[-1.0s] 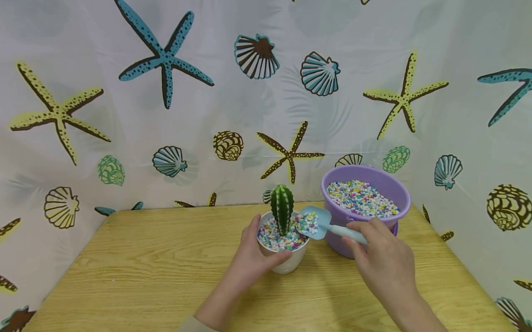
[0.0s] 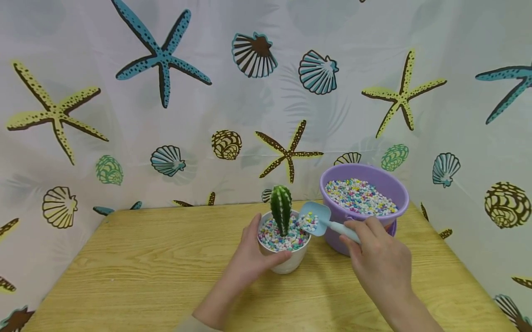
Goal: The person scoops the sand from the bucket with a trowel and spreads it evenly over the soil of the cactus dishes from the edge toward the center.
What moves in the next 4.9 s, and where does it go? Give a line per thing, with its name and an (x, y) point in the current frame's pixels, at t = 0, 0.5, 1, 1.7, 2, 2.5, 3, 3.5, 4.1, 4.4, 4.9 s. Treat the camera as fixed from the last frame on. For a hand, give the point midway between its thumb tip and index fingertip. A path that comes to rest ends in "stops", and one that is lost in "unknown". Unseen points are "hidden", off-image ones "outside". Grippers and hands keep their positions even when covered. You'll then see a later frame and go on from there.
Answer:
light blue plastic trowel: (327, 223) (327, 223) (326, 222) (324, 222) (324, 222) (322, 222) (322, 220) (326, 217) (334, 210) (338, 208) (349, 201)
right hand: (321, 225) (320, 226) (320, 226) (318, 227) (318, 227) (316, 226) (316, 223) (321, 222) (330, 217) (334, 215) (344, 208)

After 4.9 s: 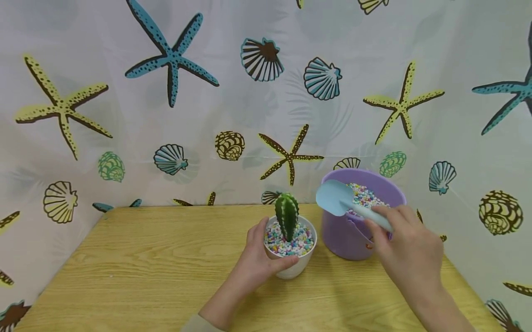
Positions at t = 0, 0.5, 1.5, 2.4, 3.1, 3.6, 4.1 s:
light blue plastic trowel: (350, 204) (359, 201) (376, 195) (386, 196) (386, 200) (384, 202) hidden
right hand: (345, 210) (355, 206) (369, 199) stops

